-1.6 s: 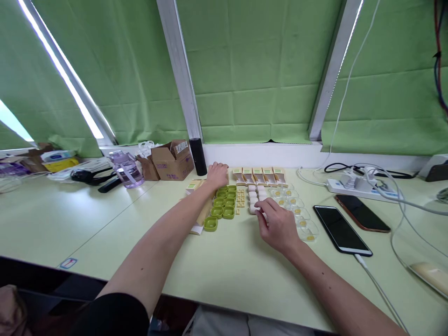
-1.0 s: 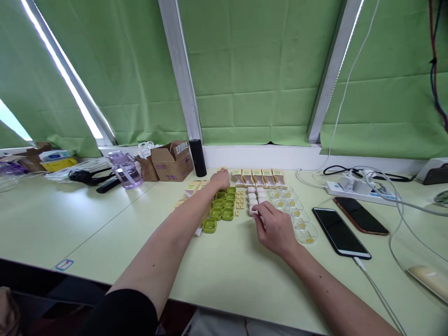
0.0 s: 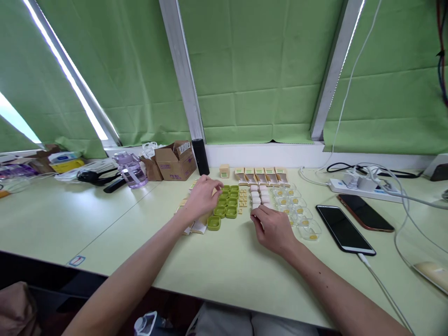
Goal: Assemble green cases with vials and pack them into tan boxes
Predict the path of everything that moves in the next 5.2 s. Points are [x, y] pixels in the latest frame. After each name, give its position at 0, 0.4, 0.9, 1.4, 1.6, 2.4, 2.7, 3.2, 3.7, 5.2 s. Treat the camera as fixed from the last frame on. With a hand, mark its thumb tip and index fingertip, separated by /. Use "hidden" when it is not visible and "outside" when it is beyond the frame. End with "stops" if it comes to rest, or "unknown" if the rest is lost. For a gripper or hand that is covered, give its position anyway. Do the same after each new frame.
green plastic case: [214, 223] [215, 224] [219, 223] [251, 207] [254, 203] [252, 204] [251, 204] [254, 202] [251, 208] [241, 197]
left hand: [220, 191]/[223, 190] [212, 228]/[214, 226] [214, 225]/[217, 229] [244, 211]/[250, 216] [244, 207]/[254, 202] [245, 208]/[248, 198] [245, 205]/[246, 198] [244, 206]/[246, 197] [247, 212]/[256, 201] [244, 206]/[236, 191]
right hand: [256, 217]/[254, 221] [254, 220]/[252, 224] [252, 220]/[250, 221] [252, 216]/[250, 199] [256, 210]/[257, 195] [255, 210]/[256, 196] [251, 214]/[254, 195] [256, 209]/[256, 199] [255, 209]/[251, 200] [253, 220]/[244, 225]

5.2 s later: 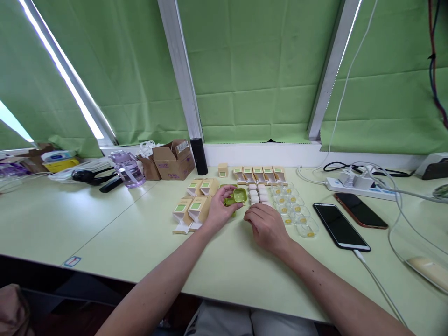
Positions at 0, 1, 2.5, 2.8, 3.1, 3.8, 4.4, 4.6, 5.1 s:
green plastic case: [240, 195] [246, 202] [249, 208] [249, 209] [249, 209] [249, 209] [249, 206] [250, 205] [253, 203]
small yellow plastic insert: hidden [260, 201] [252, 207] [251, 208] [252, 208] hidden hidden hidden hidden
left hand: [243, 204]/[236, 190] [247, 211]/[244, 196] [251, 217]/[252, 201] [252, 217]/[252, 201] [252, 218]/[253, 202] [253, 219]/[253, 202] [252, 216]/[248, 197] [254, 216]/[249, 195] [246, 203]/[246, 202]
right hand: [252, 218]/[244, 223] [261, 198]/[262, 206] [258, 208]/[253, 207] [258, 209]/[253, 209] [259, 209]/[253, 210] [257, 209]/[252, 211] [258, 214]/[250, 196] [257, 214]/[249, 196] [258, 210]/[253, 195]

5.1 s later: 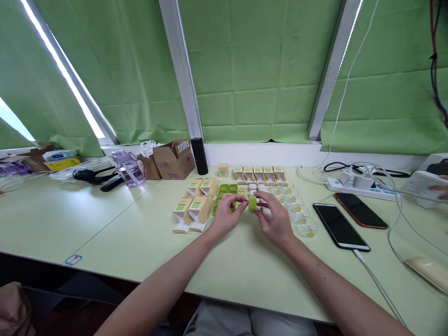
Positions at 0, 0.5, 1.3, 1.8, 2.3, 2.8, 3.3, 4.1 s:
right hand: [258, 209]/[253, 194] [257, 210]/[252, 196] [257, 209]/[254, 196] [258, 208]/[254, 195] [259, 209]/[253, 193] [256, 212]/[247, 204] stops

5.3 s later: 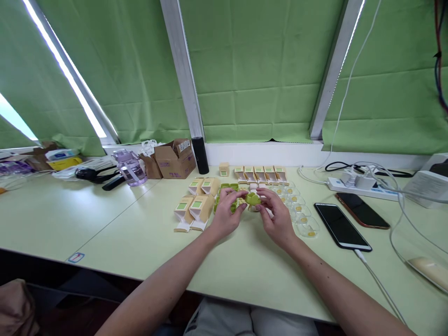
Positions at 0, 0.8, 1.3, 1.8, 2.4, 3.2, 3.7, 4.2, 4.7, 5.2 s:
green plastic case: [253, 199] [253, 201] [256, 197] [254, 199] [244, 197] [240, 195] [243, 196] [245, 197] [246, 199] [247, 202]
small yellow plastic insert: hidden hidden [255, 191] [251, 194] [247, 195] [241, 196] [243, 197] hidden hidden hidden
small white vial: [268, 213] [268, 213] [268, 213] [268, 213] [268, 213] [266, 212] [260, 198] [264, 200] [261, 199] [258, 202]
left hand: [246, 203]/[248, 194] [246, 199]/[246, 200] [249, 204]/[246, 191] [254, 208]/[248, 189] [247, 206]/[244, 191] [246, 205]/[235, 190] [247, 205]/[240, 189] [246, 206]/[244, 189] [246, 207]/[245, 191] [250, 211]/[249, 195]
right hand: [259, 204]/[256, 194] [256, 208]/[254, 195] [258, 202]/[258, 191] [256, 205]/[256, 191] [268, 200]/[266, 198] [271, 214]/[268, 210] [265, 197]/[262, 198] [261, 203]/[264, 194] [260, 202]/[259, 193] [255, 203]/[255, 200]

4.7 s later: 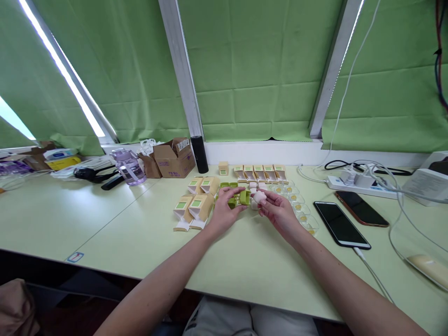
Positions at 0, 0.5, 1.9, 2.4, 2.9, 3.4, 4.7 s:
small white vial: [260, 198] [257, 201] [253, 198] [253, 203] [253, 204] [250, 202] [250, 201]
left hand: [245, 206]/[244, 190] [249, 210]/[248, 194] [250, 203]/[248, 191] [250, 202]/[254, 193] [252, 204]/[254, 189] [252, 202]/[251, 191] [257, 204]/[254, 193]
right hand: [259, 200]/[258, 191] [254, 201]/[254, 199] [253, 204]/[256, 192] [253, 209]/[249, 199] [253, 209]/[248, 197] [254, 207]/[247, 195] [256, 207]/[248, 194]

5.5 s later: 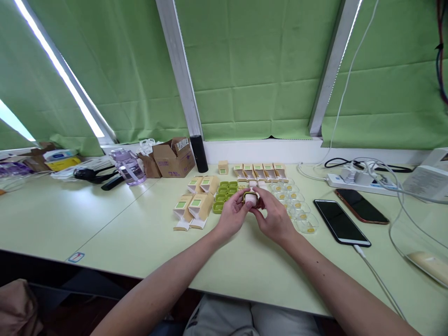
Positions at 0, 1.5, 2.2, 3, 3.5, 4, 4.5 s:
green plastic case: [251, 197] [255, 197] [250, 187] [239, 182] [237, 181] stops
small white vial: [251, 200] hidden [254, 191] [243, 185] [241, 184] stops
clear cover with yellow label: [307, 226] [307, 226] [307, 226] [308, 224] [279, 218] [250, 210] [251, 199]
left hand: [254, 202]/[251, 190] [250, 205]/[255, 188] [254, 185]/[251, 195] [238, 179]/[238, 191] [236, 178]/[236, 191] stops
right hand: [254, 206]/[251, 189] [263, 189]/[259, 201] [265, 189]/[260, 199] [309, 213]/[302, 210] [287, 225]/[283, 228] [250, 214]/[250, 197] [254, 203]/[251, 196]

